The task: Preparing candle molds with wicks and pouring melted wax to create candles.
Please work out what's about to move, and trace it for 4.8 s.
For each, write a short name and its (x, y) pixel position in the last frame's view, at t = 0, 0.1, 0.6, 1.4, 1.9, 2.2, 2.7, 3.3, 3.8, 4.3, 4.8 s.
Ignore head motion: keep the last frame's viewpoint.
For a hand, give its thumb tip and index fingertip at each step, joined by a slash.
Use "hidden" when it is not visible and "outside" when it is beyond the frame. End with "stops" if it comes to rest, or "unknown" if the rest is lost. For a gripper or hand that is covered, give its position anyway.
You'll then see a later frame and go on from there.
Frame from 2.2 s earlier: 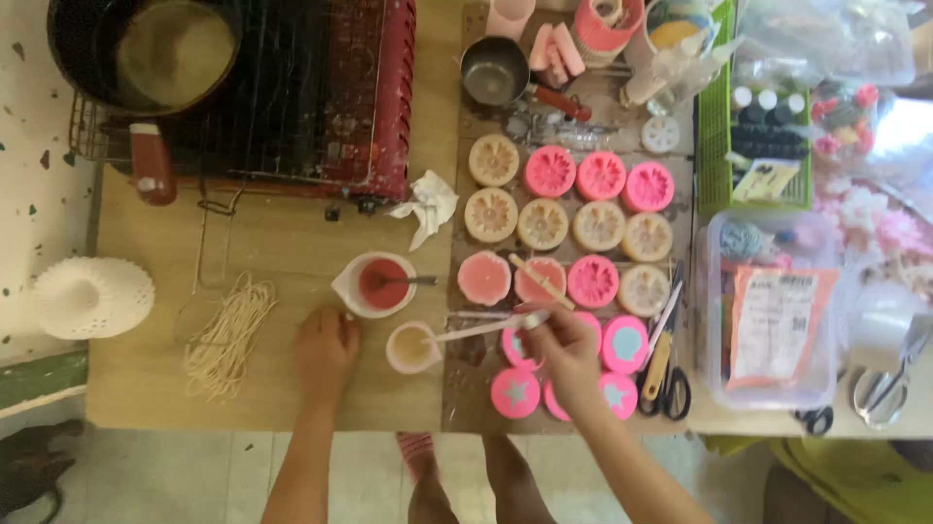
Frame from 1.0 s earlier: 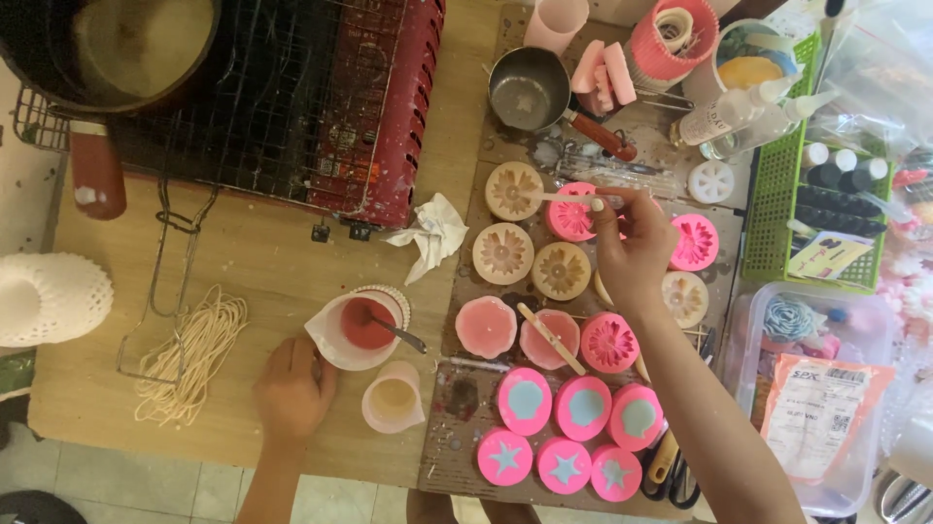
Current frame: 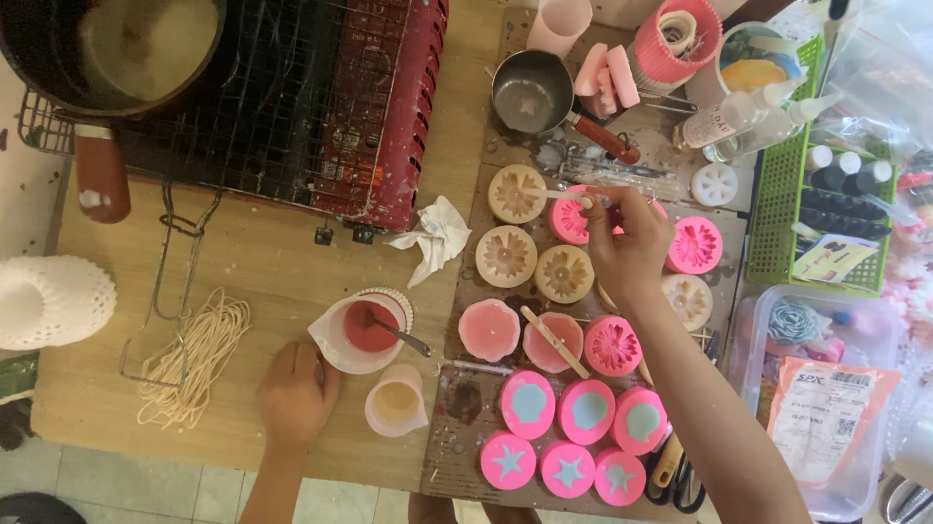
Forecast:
clear plastic pipette: (566, 195) (564, 195) (567, 200) (464, 426) (418, 423) (419, 419) (424, 416) (579, 317) (657, 218) (643, 221) (642, 221)
right hand: (591, 197)/(594, 196) (592, 196)/(594, 195) (592, 200)/(595, 200) (513, 432)/(514, 425) (451, 437)/(444, 432) (452, 432)/(441, 420) (453, 436)/(445, 416) (626, 317)/(617, 313) (703, 220)/(694, 216) (672, 223)/(672, 225) (670, 222)/(670, 228)

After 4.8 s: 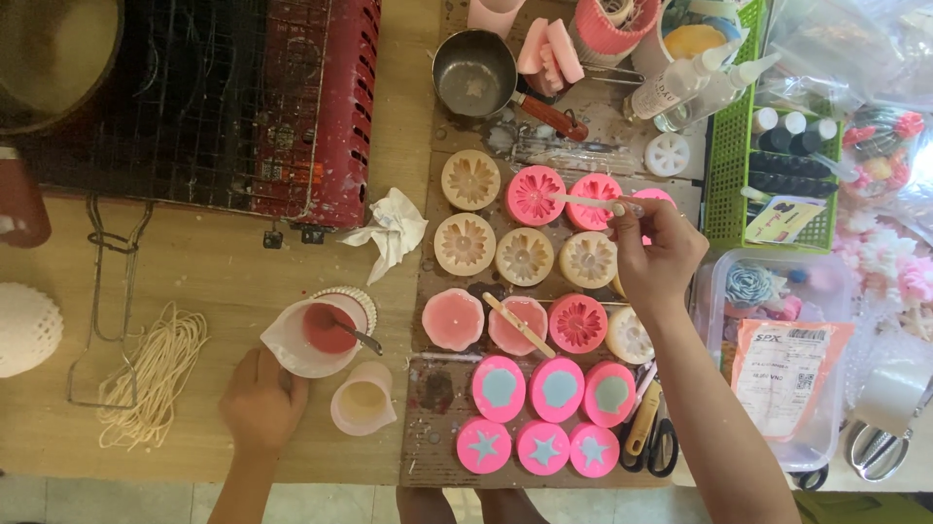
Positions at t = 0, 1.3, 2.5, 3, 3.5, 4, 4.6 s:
clear plastic pipette: (596, 204) (489, 357) (398, 456) (409, 453) (405, 461) stops
folded white tissue: hidden hidden outside (417, 509) (403, 503) outside outside
left hand: (294, 368)/(279, 360) (292, 355)/(276, 353) (419, 468)/(428, 471) (414, 451)/(424, 453) (399, 449)/(417, 445) (431, 500)/(449, 499) (433, 496)/(446, 502)
right hand: (623, 203)/(623, 209) (570, 359)/(572, 370) (439, 500)/(433, 498) (443, 507)/(434, 507) (435, 509)/(428, 510) (452, 502)/(446, 506) (458, 506)/(442, 516)

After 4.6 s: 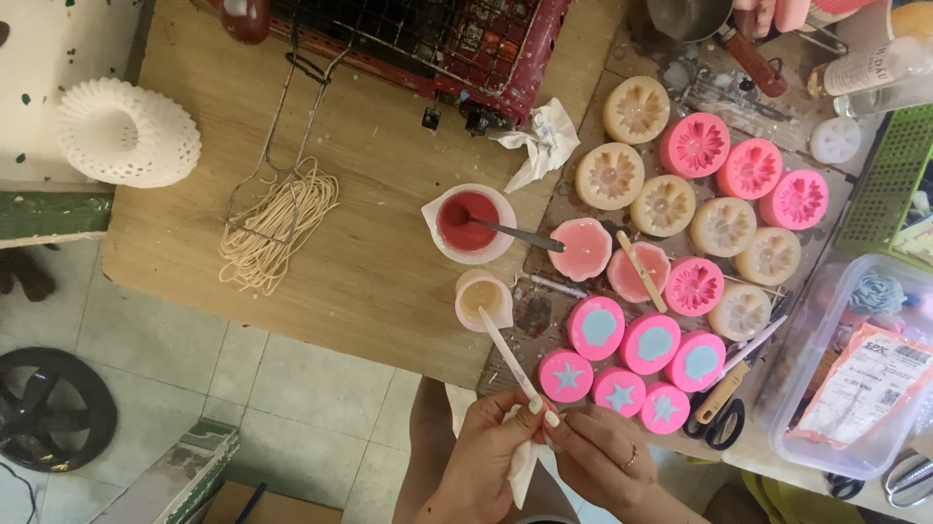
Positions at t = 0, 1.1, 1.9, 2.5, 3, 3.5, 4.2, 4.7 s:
clear plastic pipette: (516, 368) (537, 381) (606, 365) outside outside outside outside outside
folded white tissue: (522, 466) (528, 444) (466, 468) (330, 435) (274, 405) (248, 395) (243, 396) (235, 396)
left hand: (537, 402)/(548, 411) (531, 381)/(550, 389) (474, 405)/(498, 416) (336, 370)/(360, 383) (286, 330)/(319, 352) (262, 322)/(299, 343) (261, 328)/(292, 345) (252, 327)/(284, 345)
right hand: (564, 416)/(557, 419) (553, 414)/(572, 404) (655, 396)/(664, 393) outside outside outside outside outside

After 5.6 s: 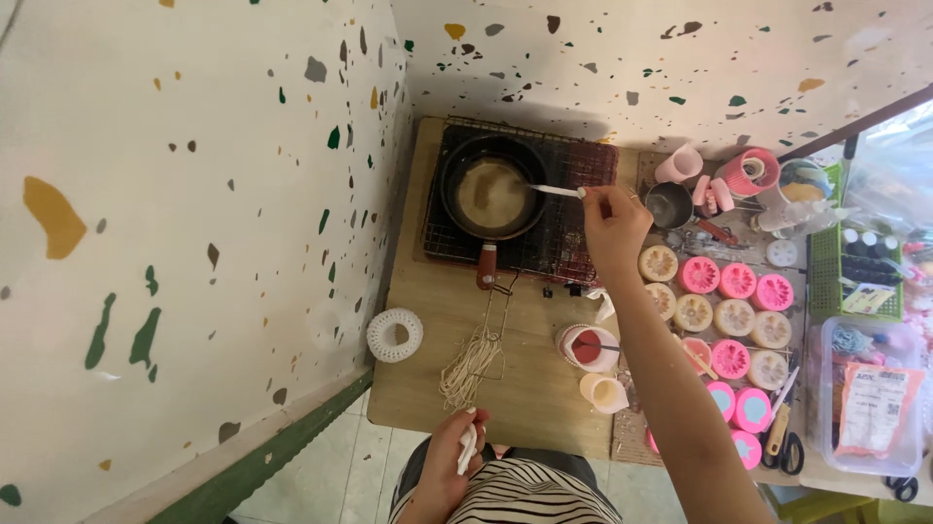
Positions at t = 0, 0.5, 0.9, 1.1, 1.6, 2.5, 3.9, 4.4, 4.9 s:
clear plastic pipette: (561, 191) (568, 196) (564, 197) (576, 197) (687, 378) (632, 381) (797, 295) (784, 286) (783, 283)
folded white tissue: (466, 448) (468, 448) (492, 433) (511, 415) hidden hidden hidden hidden hidden
left hand: (469, 411)/(482, 418) (472, 413)/(485, 420) (499, 399)/(503, 408) (519, 382)/(517, 377) (515, 345)/(508, 345) (506, 341)/(499, 344) (502, 342)/(496, 351) stops
right hand: (587, 188)/(593, 190) (596, 193)/(599, 190) (588, 199)/(591, 193) (609, 210)/(610, 199) (726, 398)/(720, 383) (650, 387)/(649, 378) (828, 302)/(820, 298) (802, 291)/(801, 287) (800, 289)/(802, 287)

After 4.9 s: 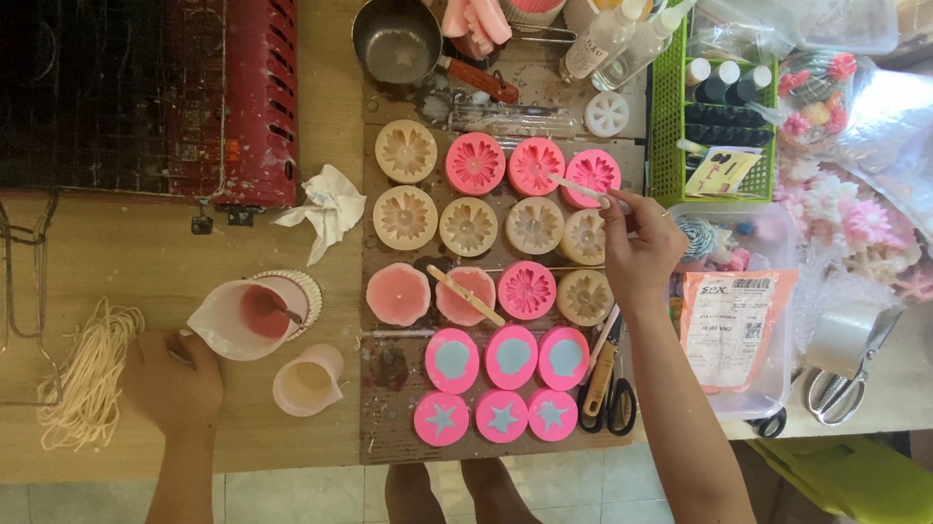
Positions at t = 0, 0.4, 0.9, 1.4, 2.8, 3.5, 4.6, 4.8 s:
clear plastic pipette: (588, 191) (588, 188) (590, 185) (421, 394) (303, 410) (680, 220) (651, 196) (651, 196)
left hand: (184, 336)/(179, 356) (185, 333)/(180, 358) (182, 337)/(176, 352) (178, 333)/(166, 339) (165, 332)/(147, 340) (179, 329)/(173, 344) (177, 339)/(177, 350) (179, 339)/(177, 347)
right hand: (609, 198)/(613, 193) (611, 195)/(612, 188) (611, 192)/(619, 186) (483, 409)/(479, 414) (332, 420)/(319, 408) (724, 236)/(713, 231) (674, 200)/(675, 199) (676, 198)/(675, 199)

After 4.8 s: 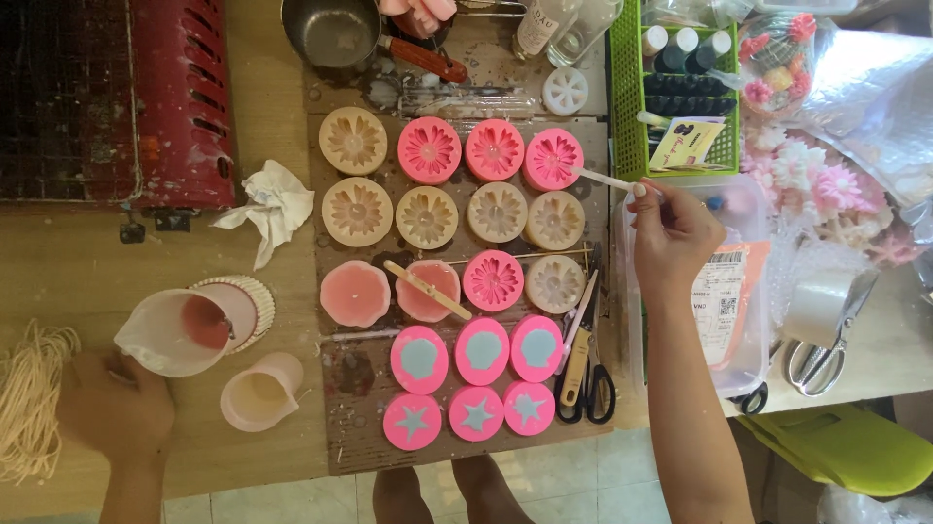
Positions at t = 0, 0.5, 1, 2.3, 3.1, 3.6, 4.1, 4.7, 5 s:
clear plastic pipette: (617, 183) (610, 172) (617, 179) (278, 427) (262, 422) (364, 346) (423, 213) (398, 225) (396, 221)
left hand: (125, 369)/(124, 379) (126, 368)/(125, 381) (126, 363)/(120, 380) (107, 358)/(93, 368) (108, 355)/(91, 364) (117, 352)/(103, 361) (119, 352)/(108, 362) stops
right hand: (642, 185)/(641, 186) (636, 174)/(636, 173) (643, 180)/(642, 182) (319, 433)/(313, 424) (289, 434)/(278, 417) (412, 335)/(404, 324) (458, 208)/(454, 205) (430, 231)/(428, 222) (427, 228)/(426, 218)

